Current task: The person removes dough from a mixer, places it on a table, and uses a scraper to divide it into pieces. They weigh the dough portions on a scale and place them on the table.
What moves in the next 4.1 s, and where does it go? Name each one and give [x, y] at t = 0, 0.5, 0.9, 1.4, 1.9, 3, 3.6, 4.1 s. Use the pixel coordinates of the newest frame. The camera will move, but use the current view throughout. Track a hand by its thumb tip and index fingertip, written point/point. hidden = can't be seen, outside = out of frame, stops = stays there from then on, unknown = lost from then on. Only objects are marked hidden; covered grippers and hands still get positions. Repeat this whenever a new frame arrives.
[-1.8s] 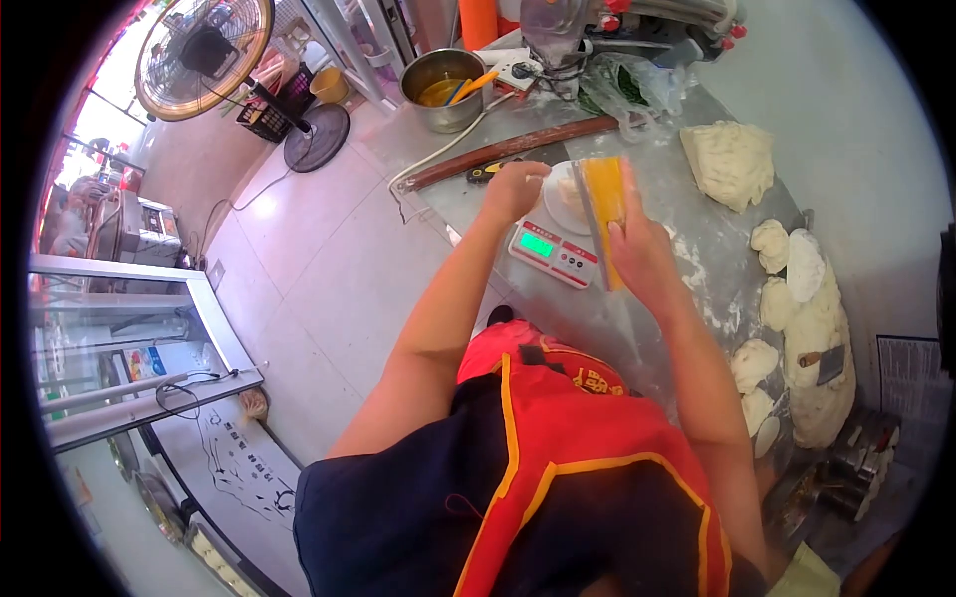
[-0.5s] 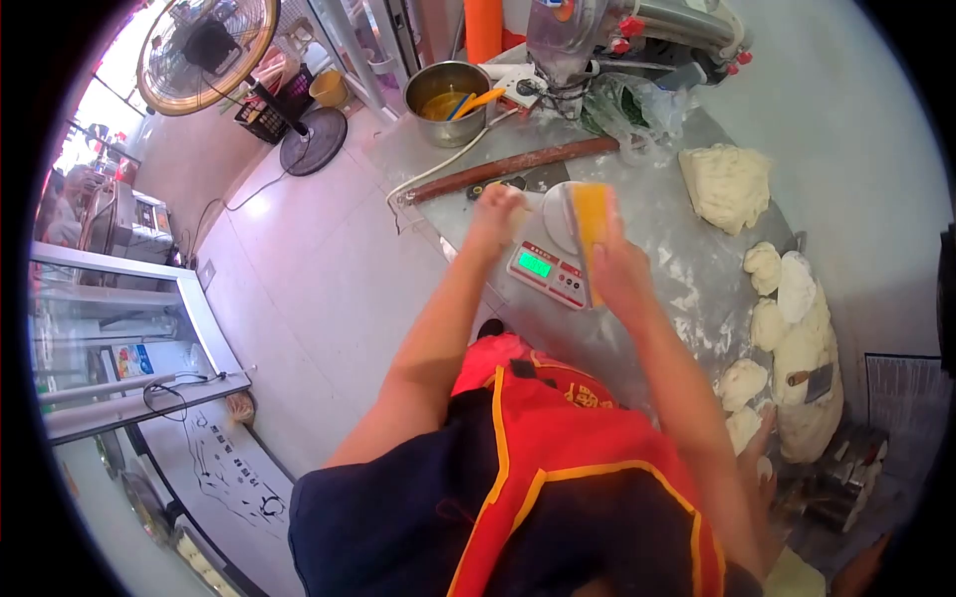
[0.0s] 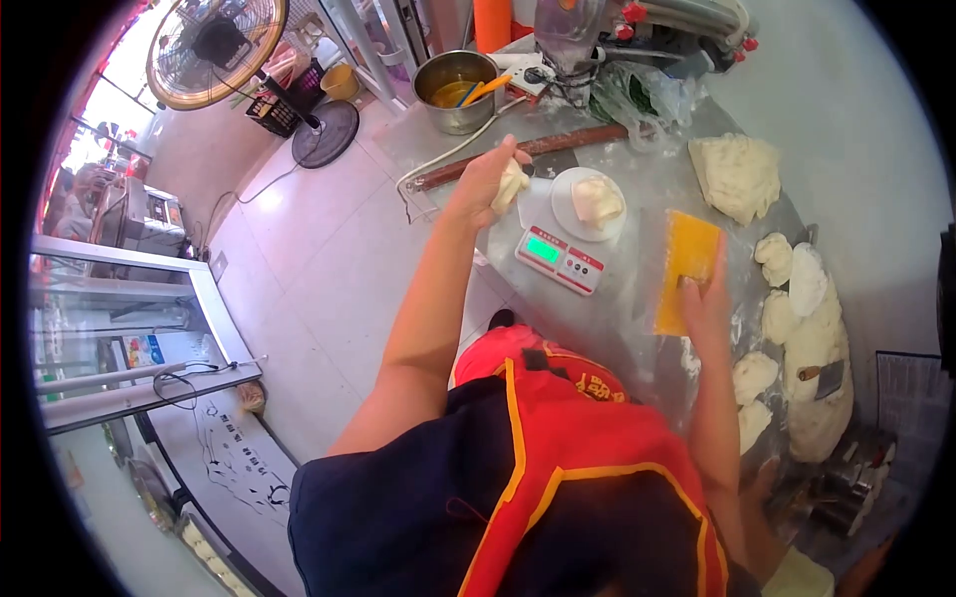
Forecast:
yellow dough scraper: [686, 272] [711, 298] [728, 305] [788, 285] [790, 238] [736, 127] [767, 149] [744, 187]
round lumpy dough portion: [596, 201] [596, 201] [611, 200] [662, 176] [650, 175] stops
small dough scrap: [509, 185] hidden hidden hidden [690, 261] [652, 292] stops
left hand: [515, 144]/[519, 165] [579, 179]/[579, 168] [608, 220]/[610, 188] [677, 185]/[670, 168] [700, 267]/[695, 261] [721, 162]/[709, 137] [716, 244]/[707, 206] [713, 223]/[699, 190]
right hand: [696, 280]/[728, 234] [721, 311]/[758, 271] [732, 321]/[767, 287] [791, 297]/[821, 271] [796, 250]/[821, 225] [740, 153]/[744, 117] [780, 179]/[784, 137] [758, 223]/[752, 179]

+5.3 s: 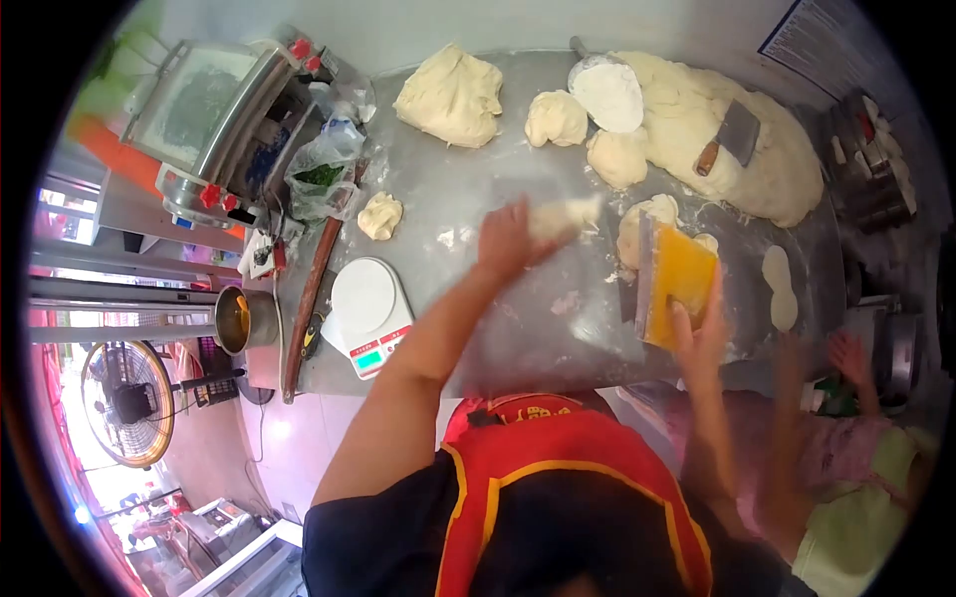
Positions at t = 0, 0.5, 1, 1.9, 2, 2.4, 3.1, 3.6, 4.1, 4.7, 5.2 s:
yellow dough scraper: [675, 284] [644, 293] [515, 239] [519, 217] [519, 221] [491, 225] [448, 227] [457, 236] [435, 245] [374, 315] [328, 342]
blocky dough portion: [556, 221] [541, 233] [496, 238] [500, 234] [489, 234] [459, 235] [446, 238] [351, 299] [345, 309] [336, 307] [326, 314]
left hand: [556, 243]/[534, 210] [533, 252]/[523, 213] [496, 251]/[479, 209] [496, 232]/[483, 213] [478, 230]/[468, 219] [456, 240]/[433, 226] [450, 245]/[431, 230] [343, 305]/[337, 283] [319, 338]/[314, 330] [355, 312]/[338, 306] [355, 325]/[345, 323]
right hand: [684, 308]/[717, 263] [655, 315]/[688, 268] [535, 258]/[539, 200] [528, 238]/[527, 176] [528, 238]/[527, 177] [507, 236]/[499, 171] [467, 244]/[449, 188] [466, 248]/[448, 191] [448, 256]/[434, 198] [390, 316]/[356, 266] [359, 342]/[315, 319]

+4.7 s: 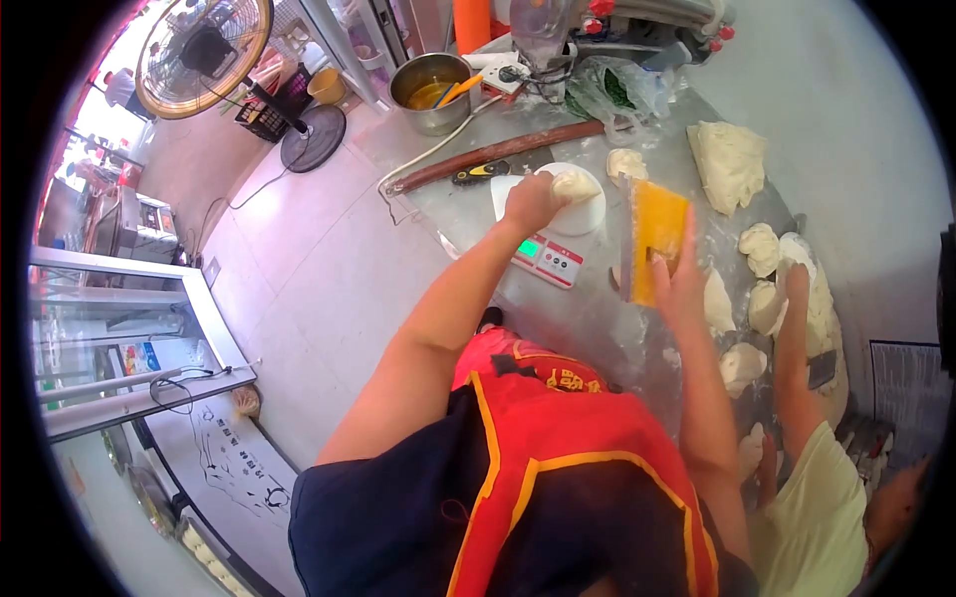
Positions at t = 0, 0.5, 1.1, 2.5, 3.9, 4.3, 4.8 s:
yellow dough scraper: [654, 242] [582, 209] [588, 235] [710, 299] [700, 317] [691, 314] [686, 317]
blocky dough portion: [572, 187] [576, 184] [581, 180] [595, 193] [678, 184] stops
oblong dough portion: [679, 247] [679, 247] [679, 247] [679, 247] [587, 203] stops
left hand: [567, 204]/[552, 183] [561, 213]/[553, 202] [517, 194]/[511, 189] [598, 200]/[581, 192] [578, 197]/[564, 173] [538, 170]/[537, 163] [560, 195]/[552, 191]
right hand: [662, 256]/[695, 209] [610, 240]/[600, 185] [609, 256]/[619, 202] [715, 320]/[754, 290] [708, 337]/[747, 307] [698, 332]/[739, 299] [694, 334]/[734, 301]

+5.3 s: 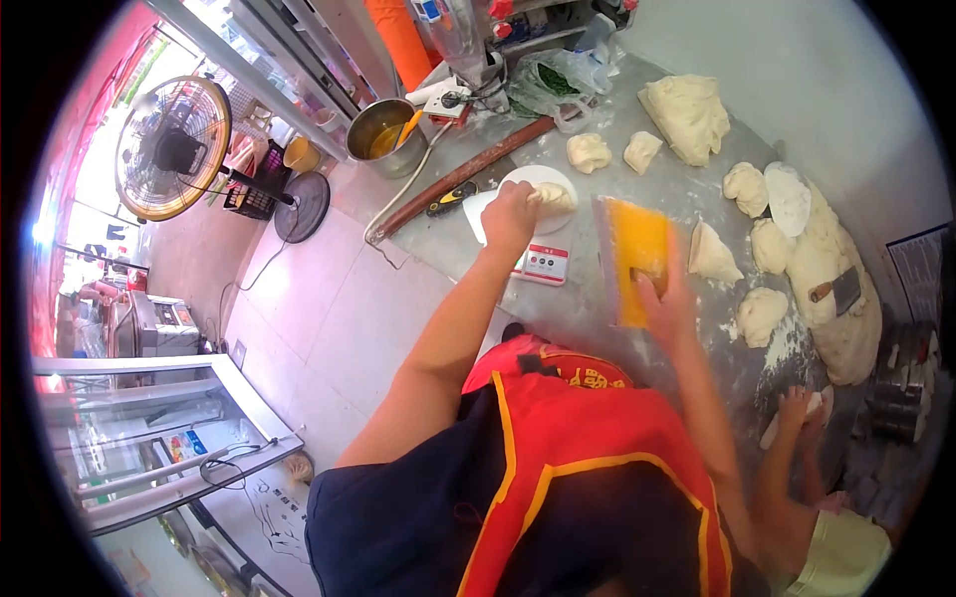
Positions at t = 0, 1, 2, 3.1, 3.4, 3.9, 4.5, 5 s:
yellow dough scraper: [635, 261] [576, 213] [712, 290] [754, 271] [740, 260] [734, 254] [734, 258] [679, 228]
oblong dough portion: [550, 199] [524, 200] [548, 206] [639, 187] stops
wedge-shaped dough portion: [713, 254] [713, 254] hidden [714, 253] [710, 253] [679, 230] [539, 189] [539, 189]
left hand: [538, 201]/[531, 195] [460, 192]/[462, 204] [545, 206]/[535, 192] [712, 259]/[714, 225] [710, 257]/[709, 230] [671, 232]/[660, 209] [506, 178]/[491, 174] [500, 188]/[499, 187]
right hand: [647, 275]/[675, 227] [597, 227]/[601, 170] [724, 306]/[757, 271] [750, 293]/[781, 263] [739, 288]/[763, 247] [731, 266]/[759, 232] [739, 258]/[760, 227] [685, 239]/[705, 195]

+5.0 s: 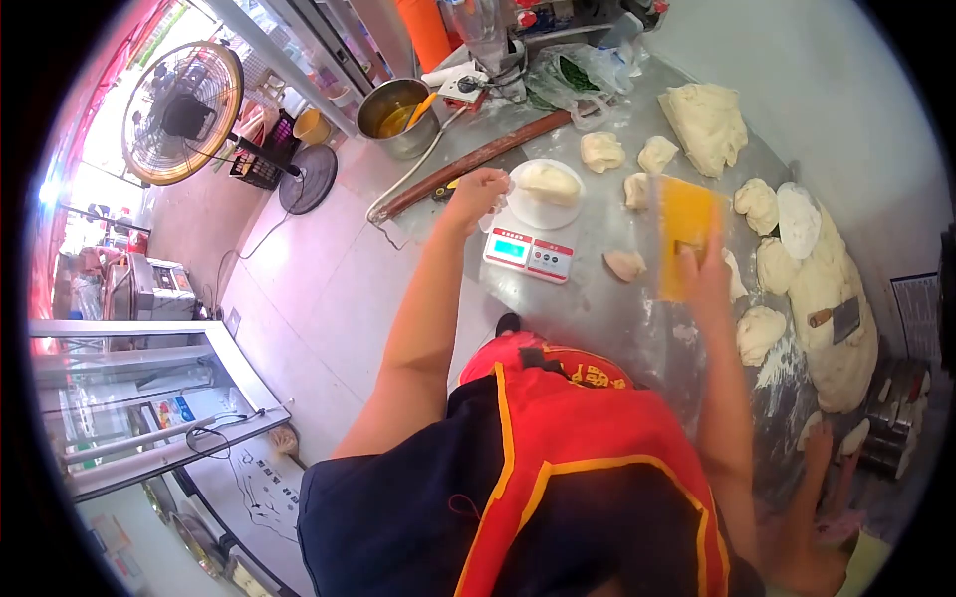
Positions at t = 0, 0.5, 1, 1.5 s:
yellow dough scraper: [687, 239] [611, 199] [750, 331] [750, 388]
wedge-shaped dough portion: [548, 184] [551, 183] [686, 233] [685, 241]
small triangular dough piece: [733, 275] [733, 275] [733, 275] [742, 293]
left hand: [509, 179]/[509, 178] [541, 188]/[518, 175] [678, 226]/[664, 214] [728, 292]/[743, 277]
right hand: [692, 250]/[717, 208] [633, 211]/[646, 158] [756, 348]/[795, 325] [747, 408]/[783, 392]

